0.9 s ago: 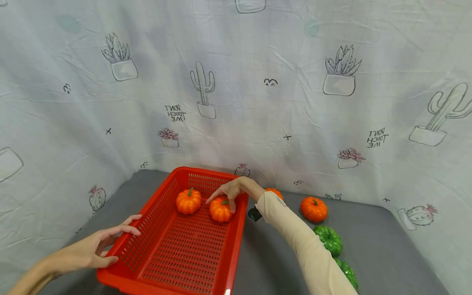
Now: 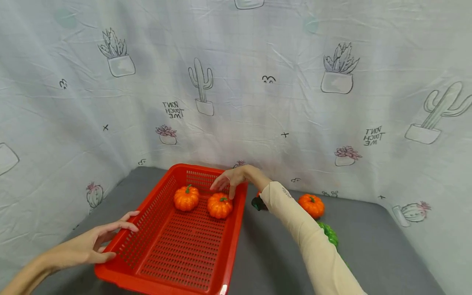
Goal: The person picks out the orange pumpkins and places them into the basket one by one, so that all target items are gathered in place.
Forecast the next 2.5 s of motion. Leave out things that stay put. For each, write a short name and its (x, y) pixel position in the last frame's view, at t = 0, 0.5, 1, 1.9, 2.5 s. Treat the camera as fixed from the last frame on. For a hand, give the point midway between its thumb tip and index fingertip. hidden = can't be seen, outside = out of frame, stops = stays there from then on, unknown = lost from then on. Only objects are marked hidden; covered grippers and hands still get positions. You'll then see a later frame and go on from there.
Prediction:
right hand: (217, 195) (235, 174) (277, 181) (318, 199) (312, 201)

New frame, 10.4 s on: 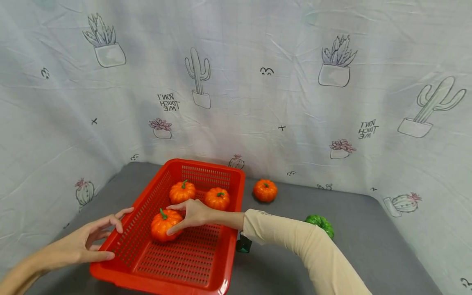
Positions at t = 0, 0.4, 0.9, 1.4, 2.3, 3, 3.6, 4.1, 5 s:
right hand: (164, 222) (162, 220) (162, 222) (161, 223) (192, 209) (257, 188) (255, 185) (258, 184) (260, 180)

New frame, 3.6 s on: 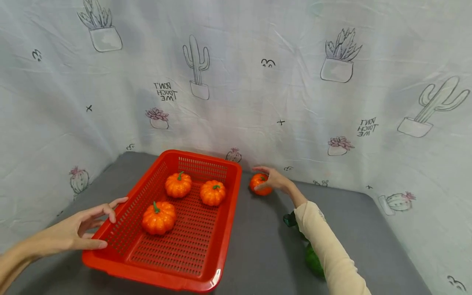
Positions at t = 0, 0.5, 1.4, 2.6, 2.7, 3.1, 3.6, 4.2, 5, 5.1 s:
small orange pumpkin: (260, 184) (260, 185) (263, 180) (263, 160) (263, 160) (256, 171) (234, 182) (206, 200) (200, 216) (200, 218)
right hand: (251, 179) (255, 179) (257, 175) (254, 154) (254, 155) (247, 165) (223, 178) (195, 200) (190, 221) (190, 222)

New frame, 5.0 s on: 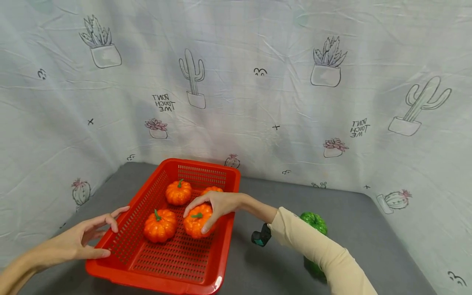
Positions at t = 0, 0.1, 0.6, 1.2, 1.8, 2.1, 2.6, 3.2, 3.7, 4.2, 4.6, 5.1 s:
small orange pumpkin: (200, 221) (199, 223) (193, 231) (196, 236) stops
right hand: (190, 226) (190, 227) (185, 237) (190, 244) (190, 244) (188, 244) (190, 245) stops

